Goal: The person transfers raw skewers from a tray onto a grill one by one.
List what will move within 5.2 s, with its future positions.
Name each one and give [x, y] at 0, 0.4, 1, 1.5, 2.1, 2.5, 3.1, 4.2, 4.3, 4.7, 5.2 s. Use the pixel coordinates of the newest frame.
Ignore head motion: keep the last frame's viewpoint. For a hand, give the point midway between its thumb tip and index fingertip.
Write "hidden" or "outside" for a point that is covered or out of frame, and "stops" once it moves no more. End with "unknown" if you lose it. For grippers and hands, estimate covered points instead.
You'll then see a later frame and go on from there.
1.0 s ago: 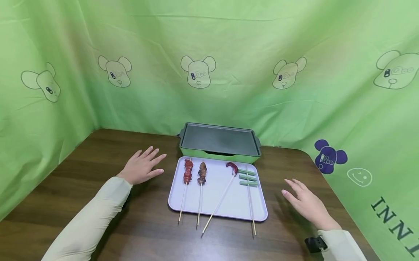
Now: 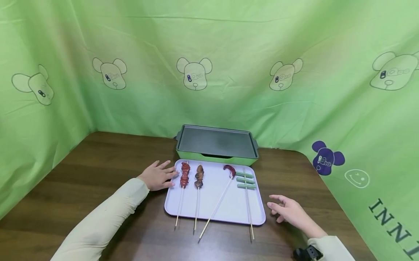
green vegetable skewer: [247, 196] [247, 196] [247, 196] [246, 196] [247, 195] [246, 194] [248, 192] [250, 167] [248, 166] [249, 156] [249, 150]
right hand: [280, 201] [275, 208] [261, 218] [258, 219] [258, 218] [257, 221] [262, 225] [263, 195] [261, 192] [257, 182] [256, 174]

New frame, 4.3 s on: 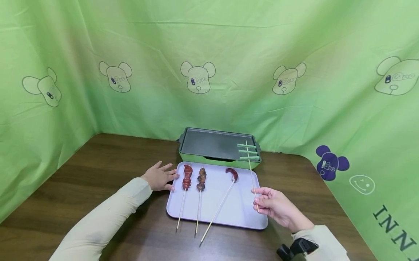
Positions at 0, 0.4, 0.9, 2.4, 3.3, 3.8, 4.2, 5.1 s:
green vegetable skewer: [250, 168] [252, 159] [251, 153] [246, 148] [246, 152] stops
right hand: [263, 195] [259, 185] [258, 177] [255, 168] [256, 169] [260, 178] [248, 208] [214, 231]

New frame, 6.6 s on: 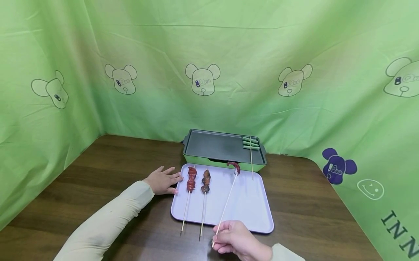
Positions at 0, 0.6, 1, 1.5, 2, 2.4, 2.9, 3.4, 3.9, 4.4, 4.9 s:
curved dark red tentacle skewer: [229, 194] [227, 192] [225, 179] [225, 161] [232, 150] [233, 153] [231, 157] stops
right hand: [223, 235] [223, 235] [225, 219] [226, 195] [230, 180] [232, 178] [231, 181] [227, 185] [212, 244] [208, 244] [206, 236]

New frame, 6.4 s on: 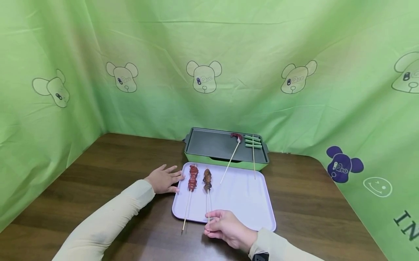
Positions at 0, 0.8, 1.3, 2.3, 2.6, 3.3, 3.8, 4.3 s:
brown meat skewer: [208, 195] [208, 193] [211, 182] [214, 145] [220, 138] [219, 144] [221, 149] [217, 148]
right hand: [216, 222] [218, 226] [220, 216] [224, 171] [226, 161] stops

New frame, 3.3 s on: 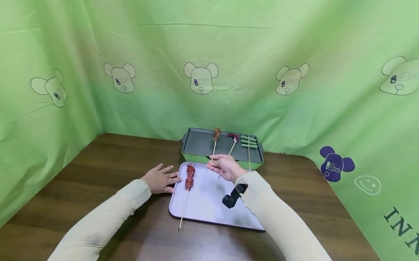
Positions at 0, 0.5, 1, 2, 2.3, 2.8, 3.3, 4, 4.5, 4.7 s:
right hand: [221, 160] [223, 161] [223, 162] [220, 163] [209, 185] [194, 232] [189, 229] [191, 218] [195, 210] [196, 212]

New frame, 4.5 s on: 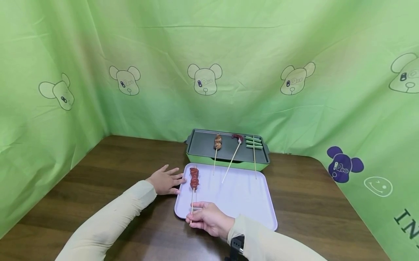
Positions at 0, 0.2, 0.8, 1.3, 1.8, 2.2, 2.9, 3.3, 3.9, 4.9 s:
red meat skewer: [194, 192] [194, 194] [196, 198] [194, 193] [197, 177] [196, 171] [201, 149] [206, 145] [204, 144] hidden
right hand: [200, 211] [201, 214] [205, 223] [205, 220] [206, 205] [203, 195] [208, 171] [212, 162] [210, 161] unknown

